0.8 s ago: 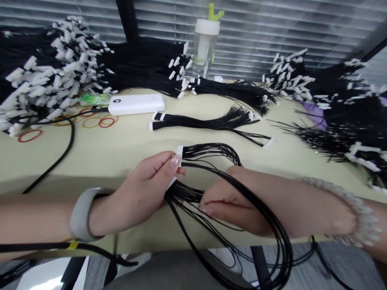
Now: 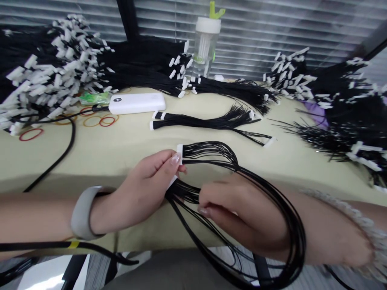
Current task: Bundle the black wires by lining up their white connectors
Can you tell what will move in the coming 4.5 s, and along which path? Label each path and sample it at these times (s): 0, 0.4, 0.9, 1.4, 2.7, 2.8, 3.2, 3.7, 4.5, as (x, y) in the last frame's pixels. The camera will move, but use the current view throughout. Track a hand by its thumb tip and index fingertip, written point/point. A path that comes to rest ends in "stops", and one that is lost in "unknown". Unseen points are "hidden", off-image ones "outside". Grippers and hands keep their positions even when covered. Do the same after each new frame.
black wire bundle with white connectors: (193, 193) (190, 192) (195, 198) (218, 200) (212, 206) (212, 206) (212, 207) (212, 206) (211, 211)
left hand: (181, 156)/(180, 176) (182, 158)/(181, 177) (184, 160)/(183, 178) (184, 162)/(182, 181) (185, 165)/(182, 185) (185, 164)/(182, 185) (184, 163)/(181, 185) (185, 166)/(182, 188) (188, 171)/(184, 193)
right hand: (217, 210)/(225, 220) (202, 208)/(214, 223) (218, 198)/(226, 212) (328, 43)/(303, 29) (215, 172)/(218, 173) (214, 172)/(218, 173) (219, 176)/(219, 178) (217, 172)/(225, 179) (210, 180)/(217, 180)

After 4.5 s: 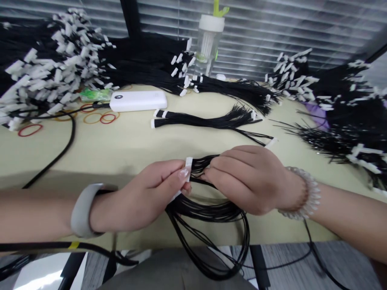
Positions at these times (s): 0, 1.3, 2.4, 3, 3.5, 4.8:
black wire bundle with white connectors: (213, 211) (212, 211) (215, 217) (213, 218) (211, 216) (215, 221)
left hand: (190, 170)/(185, 192) (190, 169)/(187, 190) (192, 173)/(187, 194) (195, 172)/(193, 194) (193, 171)/(186, 195) (196, 181)/(191, 201)
right hand: (212, 180)/(219, 180) (214, 178)/(213, 180) (208, 186)/(203, 174) (213, 182)/(207, 186) (206, 179)/(207, 170) (218, 181)/(220, 180)

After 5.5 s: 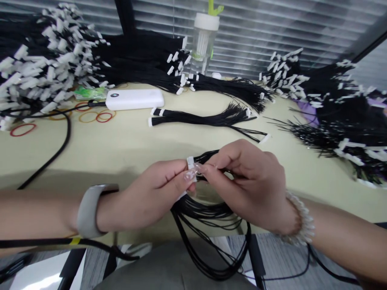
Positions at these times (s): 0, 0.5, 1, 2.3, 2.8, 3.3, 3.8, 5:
black wire bundle with white connectors: (210, 209) (216, 207) (218, 206) (198, 186) (197, 188) (218, 193) (219, 194) (218, 196)
left hand: (196, 173)/(193, 193) (196, 171)/(190, 191) (197, 173)/(191, 190) (187, 152)/(185, 171) (188, 155)/(186, 172) (189, 157)/(187, 176) (189, 157)/(187, 176) (190, 160)/(188, 179)
right hand: (209, 167)/(213, 170) (203, 168)/(209, 154) (205, 164)/(200, 147) (203, 203)/(210, 213) (217, 198)/(220, 204) (306, 81)/(305, 64) (223, 158)/(227, 163) (218, 158)/(221, 165)

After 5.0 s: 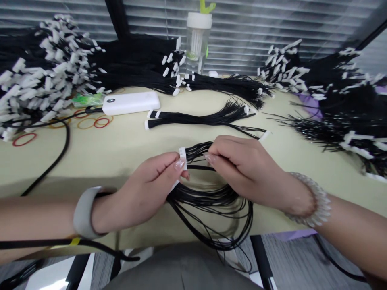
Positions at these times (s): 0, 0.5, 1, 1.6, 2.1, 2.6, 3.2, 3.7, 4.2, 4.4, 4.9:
black wire bundle with white connectors: (213, 198) (214, 200) (214, 200) (214, 205) (215, 205) (210, 190) (193, 188) (214, 187) (215, 193) (213, 194) (212, 201)
left hand: (184, 162)/(183, 181) (186, 166)/(185, 185) (184, 165)/(184, 183) (189, 169)/(186, 186) (188, 169)/(185, 188) (182, 151)/(183, 169) (180, 152)/(182, 169) (181, 153)/(181, 171) (180, 156)/(181, 174) (181, 156)/(182, 174) (183, 160)/(181, 181)
right hand: (212, 159)/(216, 166) (210, 163)/(209, 166) (208, 165)/(204, 170) (207, 171)/(214, 178) (206, 169)/(208, 175) (226, 197)/(266, 192) (206, 205)/(219, 215) (232, 165)/(235, 169) unknown

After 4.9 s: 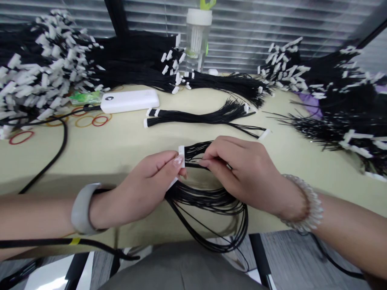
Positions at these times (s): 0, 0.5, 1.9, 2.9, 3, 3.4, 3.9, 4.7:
left hand: (182, 159)/(180, 179) (184, 160)/(181, 181) (185, 162)/(181, 184) (179, 150)/(178, 170) (179, 150)/(178, 171) (180, 152)/(177, 173) (181, 155)/(180, 175) (185, 162)/(184, 182)
right hand: (208, 161)/(208, 164) (212, 164)/(211, 168) (212, 181)/(213, 182) (221, 225)/(250, 226) (221, 228)/(239, 237) (267, 121)/(260, 117) (257, 122)/(279, 51) (210, 165)/(207, 171)

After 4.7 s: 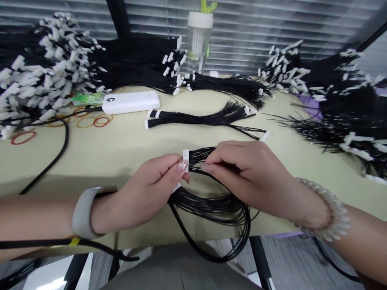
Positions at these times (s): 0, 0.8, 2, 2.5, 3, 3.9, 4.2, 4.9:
black wire bundle with white connectors: (215, 205) (216, 206) (269, 188) (220, 115) (170, 41) (135, 76) (137, 76) (142, 73)

